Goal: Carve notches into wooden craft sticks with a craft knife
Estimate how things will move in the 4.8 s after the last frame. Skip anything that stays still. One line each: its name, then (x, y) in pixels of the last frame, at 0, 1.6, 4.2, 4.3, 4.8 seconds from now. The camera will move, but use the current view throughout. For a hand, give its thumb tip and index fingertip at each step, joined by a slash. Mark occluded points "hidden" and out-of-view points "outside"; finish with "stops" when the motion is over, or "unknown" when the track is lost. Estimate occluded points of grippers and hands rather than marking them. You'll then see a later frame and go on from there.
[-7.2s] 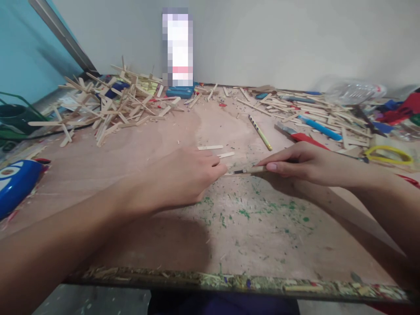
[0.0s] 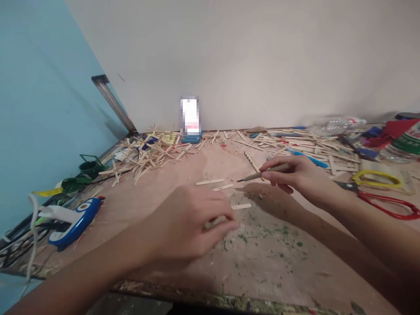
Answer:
craft knife: hidden (262, 180) hidden (267, 187) (264, 206)
wooden craft stick: (235, 207) (231, 195) (230, 222) stops
left hand: (237, 223)/(227, 233) (214, 191)/(221, 199) (233, 231)/(230, 202) (233, 230)/(231, 201) (237, 240)/(232, 202)

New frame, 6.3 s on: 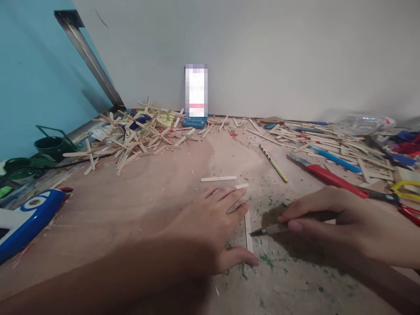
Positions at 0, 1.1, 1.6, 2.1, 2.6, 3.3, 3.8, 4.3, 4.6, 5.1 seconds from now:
craft knife: (290, 225) (293, 222) (288, 232) (285, 231) (284, 234) (283, 234) (279, 230) (278, 232) (278, 232) (285, 232)
wooden craft stick: (249, 234) (249, 230) (250, 234) (250, 234) (249, 232) (250, 233) (250, 230) (250, 231) (250, 232) (250, 243)
left hand: (263, 265)/(248, 206) (261, 262)/(246, 205) (262, 264)/(246, 206) (265, 264)/(248, 207) (263, 262)/(246, 205) (265, 261)/(246, 204) (268, 264)/(247, 206) (269, 260)/(247, 205) (267, 261)/(247, 205) (223, 189)/(244, 188)
right hand: (277, 227)/(274, 230) (281, 232)/(288, 240) (278, 237)/(264, 235) (278, 239)/(266, 242) (277, 241)/(262, 240) (279, 241)/(257, 237) (274, 239)/(256, 237) (277, 239)/(257, 241) (276, 238)/(253, 238) (279, 236)/(260, 236)

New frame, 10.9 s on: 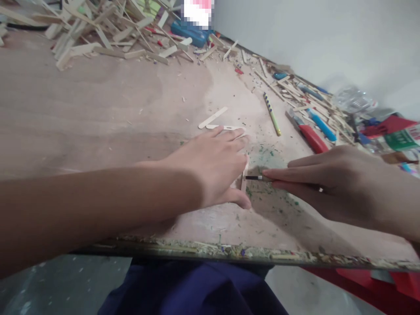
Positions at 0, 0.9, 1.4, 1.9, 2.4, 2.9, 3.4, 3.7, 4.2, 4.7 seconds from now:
craft knife: (278, 179) (278, 180) (277, 182) (280, 186) (280, 184) (282, 180) (284, 177) (289, 176) (276, 177) (277, 177)
wooden craft stick: (244, 179) (244, 180) (245, 182) (244, 180) (242, 181) (243, 147) (237, 161) (249, 173) stops
left hand: (246, 205)/(238, 164) (245, 204)/(236, 166) (248, 205)/(238, 166) (248, 206)/(241, 160) (248, 209)/(241, 161) (258, 168)/(234, 170) (227, 145)/(235, 150) (239, 159)/(237, 171) stops
right hand: (276, 184)/(259, 191) (284, 184)/(260, 181) (282, 184)/(259, 180) (281, 184)/(259, 187) (276, 186)/(261, 195) (278, 179)/(257, 181) (281, 173)/(262, 174) (284, 175)/(265, 176) (279, 177)/(257, 182) (278, 176)/(260, 180)

